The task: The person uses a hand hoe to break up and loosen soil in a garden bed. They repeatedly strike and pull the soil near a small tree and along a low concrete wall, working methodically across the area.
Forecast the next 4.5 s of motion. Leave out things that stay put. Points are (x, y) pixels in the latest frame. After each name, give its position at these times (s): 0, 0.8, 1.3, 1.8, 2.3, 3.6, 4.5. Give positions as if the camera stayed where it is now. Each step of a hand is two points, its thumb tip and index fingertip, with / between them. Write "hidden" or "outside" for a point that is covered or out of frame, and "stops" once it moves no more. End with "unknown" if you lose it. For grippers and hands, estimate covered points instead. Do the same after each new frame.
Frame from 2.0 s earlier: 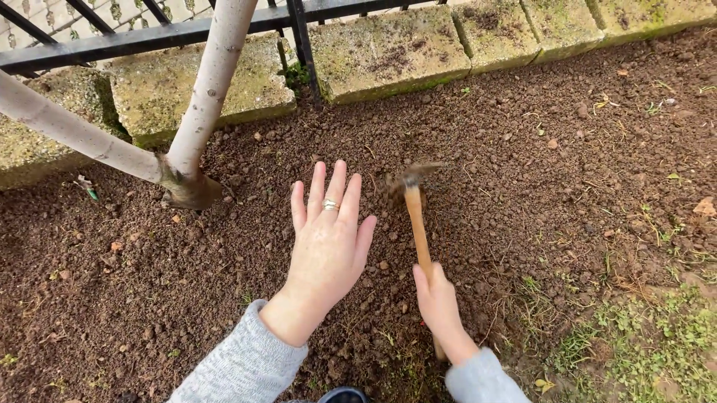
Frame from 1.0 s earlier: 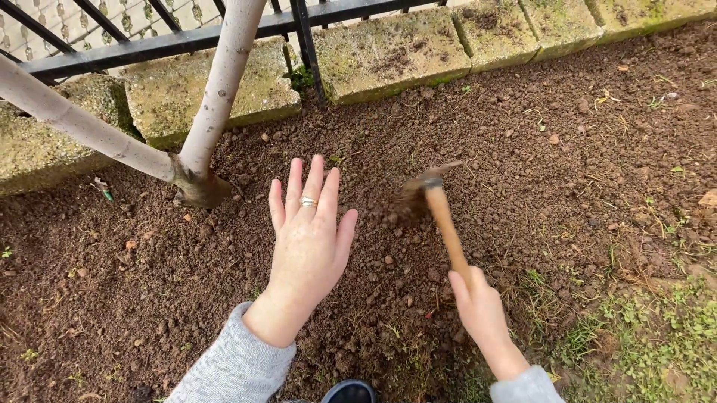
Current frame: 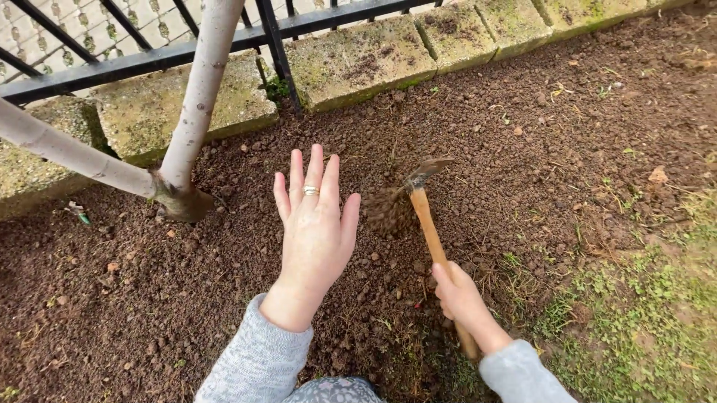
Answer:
hand hoe with wooden handle: (434, 241) (499, 176) (460, 214) (546, 151) (530, 190) (552, 168) (534, 93)
left hand: (355, 198)/(335, 160) (384, 201)/(370, 165) (384, 191)/(374, 152) (422, 180)/(413, 142) (550, 159)/(542, 120) (518, 209)/(493, 180) (499, 218)/(471, 192)
right hand: (437, 264)/(430, 269) (489, 192)/(477, 205) (478, 231)/(483, 248) (557, 172)/(565, 182) (548, 203)/(542, 215) (557, 184)/(559, 201) (534, 110)/(521, 121)

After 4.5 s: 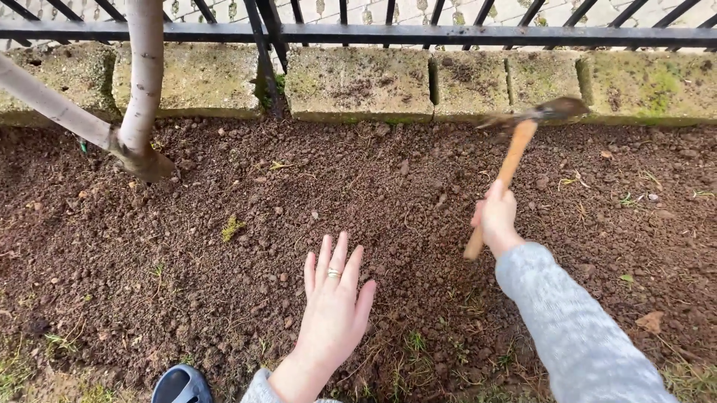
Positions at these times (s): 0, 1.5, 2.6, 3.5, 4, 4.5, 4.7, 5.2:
hand hoe with wooden handle: (507, 168) (502, 261) (509, 317) (569, 301) (506, 369) (534, 286) (487, 301) (525, 255)
left hand: (373, 283)/(361, 245) (330, 256)/(316, 219) (414, 253)/(408, 211) (447, 278)/(443, 232) (461, 276)/(456, 232) (458, 281)/(453, 238) (462, 280)/(457, 235) (436, 267)/(430, 229)
right hand: (501, 186)/(486, 192) (502, 282)/(498, 287) (510, 333)/(499, 344) (556, 318)/(541, 335) (499, 397)/outside (514, 306)/(510, 321) (482, 326)/(472, 337) (506, 279)/(507, 291)

